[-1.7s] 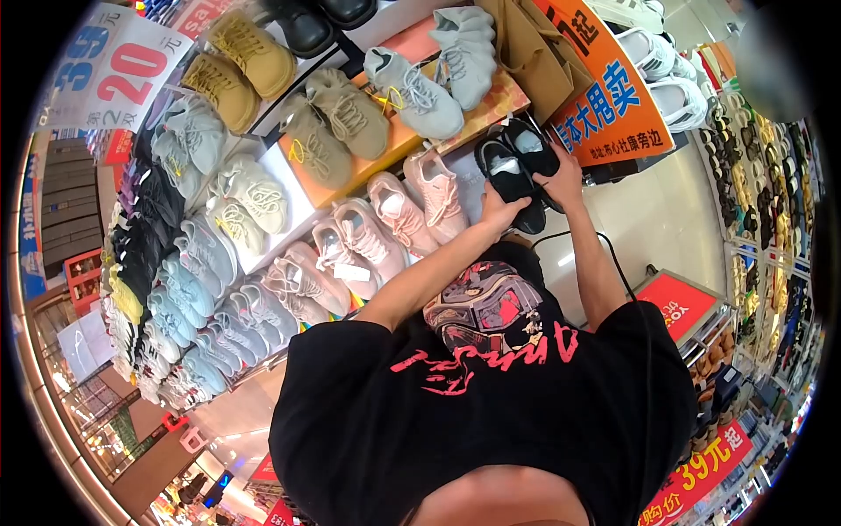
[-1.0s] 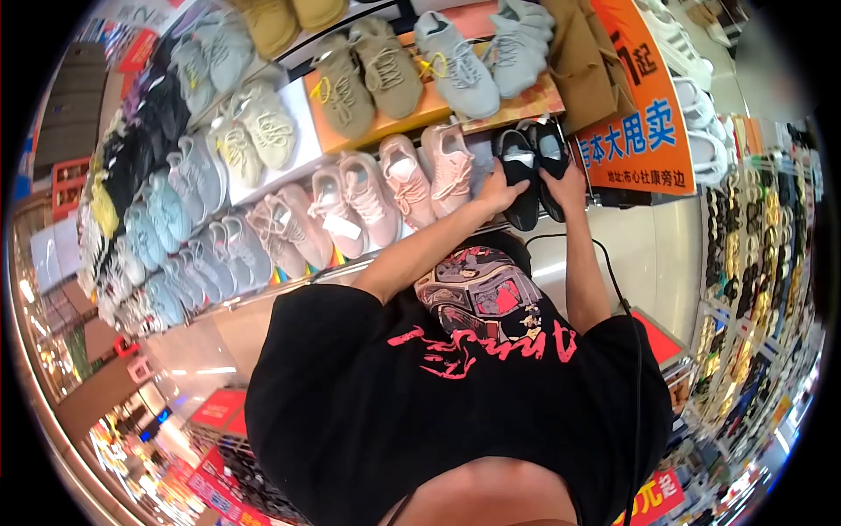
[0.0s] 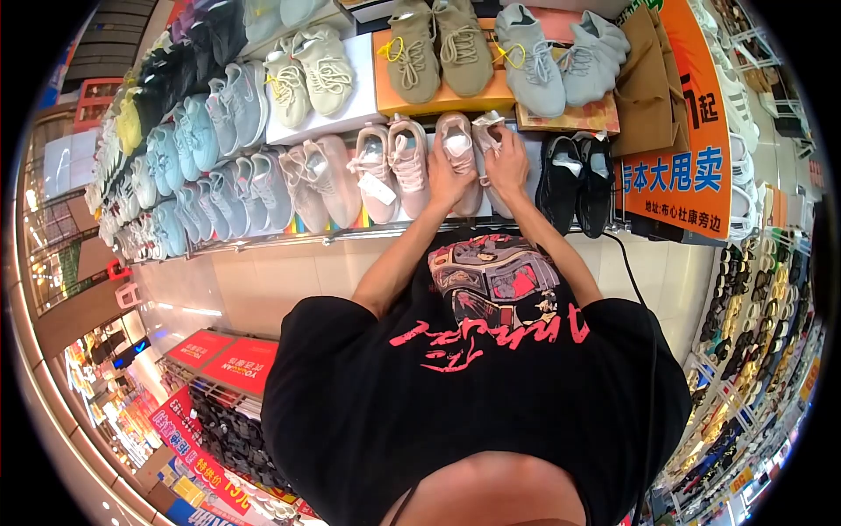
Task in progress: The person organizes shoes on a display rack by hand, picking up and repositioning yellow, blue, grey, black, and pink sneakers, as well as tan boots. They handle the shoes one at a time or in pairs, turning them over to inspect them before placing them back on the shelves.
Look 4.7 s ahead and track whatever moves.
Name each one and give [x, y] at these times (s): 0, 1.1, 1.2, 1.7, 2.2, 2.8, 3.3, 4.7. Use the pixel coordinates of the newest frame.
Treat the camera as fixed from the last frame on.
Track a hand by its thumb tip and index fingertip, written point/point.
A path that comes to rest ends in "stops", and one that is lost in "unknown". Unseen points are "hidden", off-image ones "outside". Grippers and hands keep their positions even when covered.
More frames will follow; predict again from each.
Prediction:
pink sneaker: [495, 155] [502, 153] [501, 155] [500, 160] [499, 160] [502, 172] stops
khaki sneaker with yellow tag: [414, 54] [414, 54] [414, 54] [414, 54] [414, 54] [414, 54] [412, 47] [394, 54]
khaki sneaker: [463, 47] [463, 47] [463, 47] [463, 47] [463, 47] [463, 47] [456, 38] [443, 46]
left hand: [475, 173]/[436, 133] [473, 177]/[442, 133] [474, 176]/[442, 133] [469, 164]/[430, 141] [465, 162]/[452, 146] [439, 97]/[395, 69] [437, 78]/[381, 50] [563, 81]/[511, 32]
right hand: [491, 148]/[497, 126] [492, 171]/[524, 135] [490, 168]/[524, 134] [495, 152]/[522, 135] [513, 163]/[521, 152] [487, 111]/[498, 88] [443, 84]/[472, 38] [578, 70]/[616, 61]

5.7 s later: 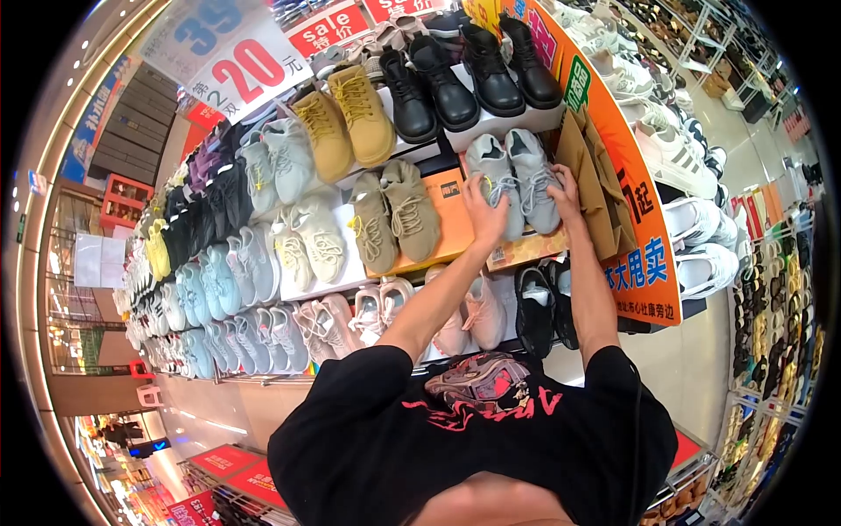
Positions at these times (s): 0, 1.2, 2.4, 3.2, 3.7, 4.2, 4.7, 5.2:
left hand: [508, 196]/[481, 174] [506, 215]/[478, 180] [492, 235]/[465, 211] [335, 190]/[306, 179] [344, 174]/[308, 165] stops
right hand: [550, 187]/[552, 167] [537, 197]/[554, 173] [537, 192]/[549, 175] [409, 171]/[428, 149] [351, 163]/[382, 138] [354, 166]/[382, 137] [370, 160]/[388, 133] [378, 165]/[397, 143]

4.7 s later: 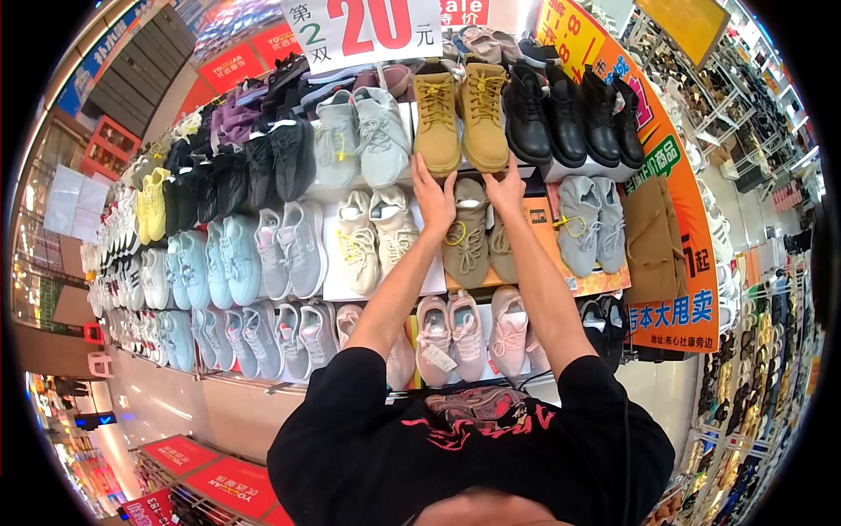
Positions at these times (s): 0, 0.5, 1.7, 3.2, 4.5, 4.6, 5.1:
left hand: [455, 173]/[416, 153] [457, 173]/[416, 156] [454, 186]/[423, 175] [455, 176]/[418, 170] [353, 184]/[316, 169] stops
right hand: [483, 167]/[507, 146] [489, 174]/[509, 158] [528, 186]/[537, 172] [477, 166]/[509, 141] [482, 176]/[498, 152] [445, 185]/[453, 158] [378, 191]/[409, 159]

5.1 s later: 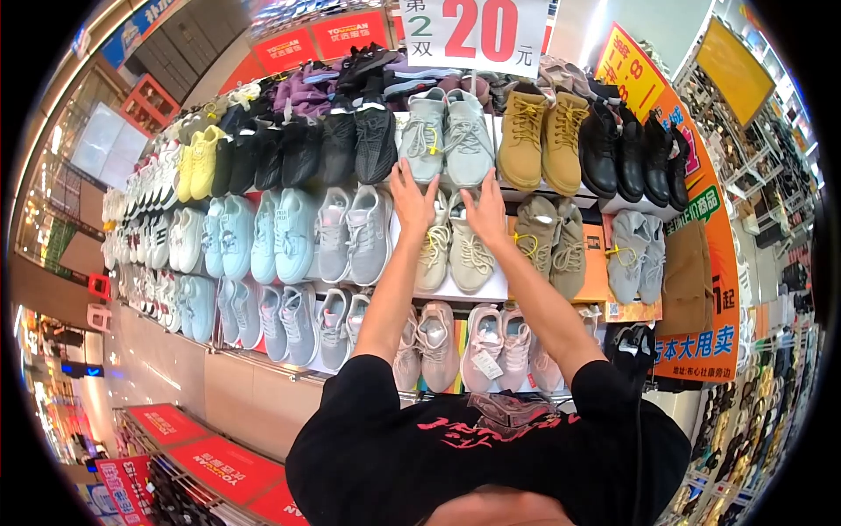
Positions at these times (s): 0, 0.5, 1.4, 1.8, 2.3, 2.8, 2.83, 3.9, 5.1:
black sneaker: [627, 348] [627, 348] [627, 348] [627, 348] [627, 348] [627, 348] [627, 348] [627, 348] [620, 365]
left hand: [437, 179]/[402, 160] [438, 180]/[407, 167] [610, 196]/[589, 175] [612, 198]/[591, 177] [666, 207]/[655, 171] [664, 206]/[658, 173] [664, 206]/[657, 172] [635, 291]/[619, 252] [619, 378]/[630, 347]
right hand: [463, 192]/[496, 168] [480, 207]/[501, 179] [629, 192]/[646, 179] [635, 195]/[648, 182] [673, 197]/[692, 189] [673, 195]/[690, 192] [673, 195]/[690, 192] [644, 283]/[669, 265] [628, 367]/[653, 354]

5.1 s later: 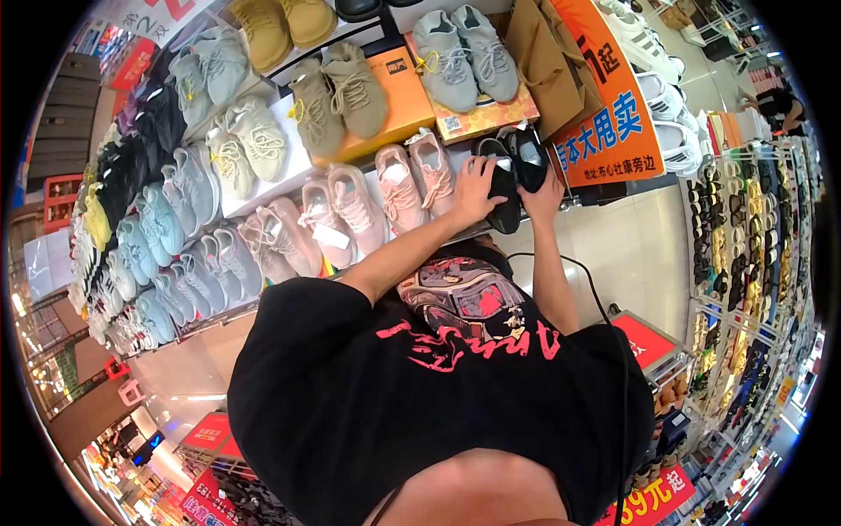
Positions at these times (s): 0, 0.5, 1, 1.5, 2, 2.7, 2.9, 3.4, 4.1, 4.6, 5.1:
left hand: [501, 201]/[495, 160] [493, 194]/[483, 164] [482, 197]/[477, 161] [391, 209]/[365, 192] [422, 201]/[378, 185] [403, 191]/[357, 176] [314, 173]/[275, 168] [263, 176]/[226, 177] [336, 141]/[286, 119] [256, 187]/[216, 179] [248, 192]/[216, 179]
right hand: [520, 185]/[548, 162] [520, 184]/[544, 164] [517, 178]/[544, 158] [424, 170]/[433, 136] [423, 190]/[446, 150] [423, 172]/[438, 138] [407, 145]/[417, 123] [335, 126]/[352, 92] [349, 121]/[373, 95] [256, 181]/[267, 139] [254, 181]/[265, 141]

